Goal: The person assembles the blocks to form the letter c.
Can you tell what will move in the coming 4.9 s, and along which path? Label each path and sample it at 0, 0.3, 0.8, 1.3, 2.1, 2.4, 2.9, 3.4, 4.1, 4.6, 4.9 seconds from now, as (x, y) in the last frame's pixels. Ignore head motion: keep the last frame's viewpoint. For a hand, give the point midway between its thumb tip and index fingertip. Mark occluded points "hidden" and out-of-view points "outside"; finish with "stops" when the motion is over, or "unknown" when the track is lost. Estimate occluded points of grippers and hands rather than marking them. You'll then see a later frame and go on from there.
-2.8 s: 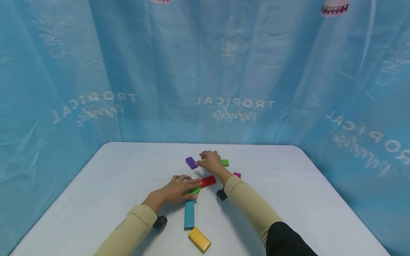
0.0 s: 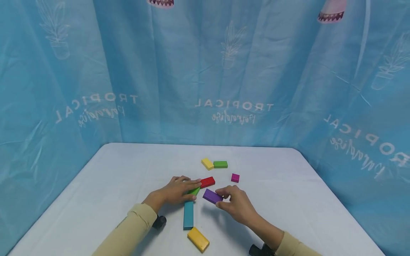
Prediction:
purple rectangular block: (213, 197) (220, 223) (221, 243) (220, 249) stops
right hand: (211, 197) (218, 223) (220, 241) (219, 247) (217, 250) (216, 250) (217, 249) (218, 249) (219, 234) (217, 182) (215, 166)

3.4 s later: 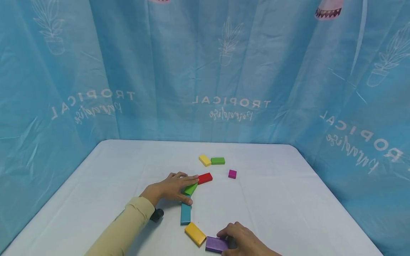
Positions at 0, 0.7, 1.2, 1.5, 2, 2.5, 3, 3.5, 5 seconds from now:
green rectangular block: (218, 161) (218, 161) (218, 161) (218, 161) (218, 161) (217, 161) (217, 162) (219, 161) (219, 177)
right hand: (214, 244) (216, 229) (214, 178) (212, 163) (214, 157) (214, 160) (216, 161) (217, 160) (218, 177)

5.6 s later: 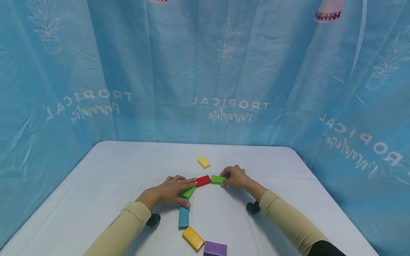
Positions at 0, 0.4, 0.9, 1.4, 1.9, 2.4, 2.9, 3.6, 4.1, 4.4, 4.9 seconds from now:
right hand: (217, 180) (217, 181) (216, 176) (212, 159) (205, 153) (201, 157) (200, 161) (201, 164) (202, 162) (202, 158) (207, 161)

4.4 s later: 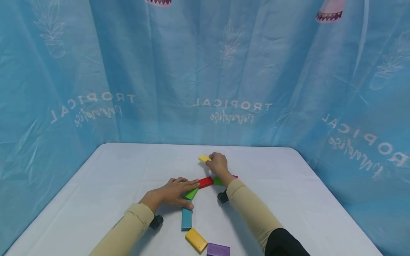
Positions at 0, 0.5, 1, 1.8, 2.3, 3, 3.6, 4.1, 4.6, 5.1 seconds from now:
light yellow rectangular block: (205, 159) (211, 161) (225, 190) (242, 238) (242, 248) stops
right hand: (204, 159) (209, 162) (224, 189) (240, 234) (240, 244) stops

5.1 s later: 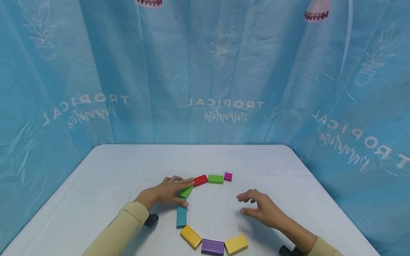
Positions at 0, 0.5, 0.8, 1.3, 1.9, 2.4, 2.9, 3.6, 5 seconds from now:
small magenta square block: (228, 177) (228, 177) (228, 177) (228, 176) (228, 177) (228, 176) (230, 177) (241, 204) (249, 234)
right hand: (233, 204) (228, 178) (225, 172) (225, 173) (225, 175) (225, 176) (227, 176) (237, 201) (242, 232)

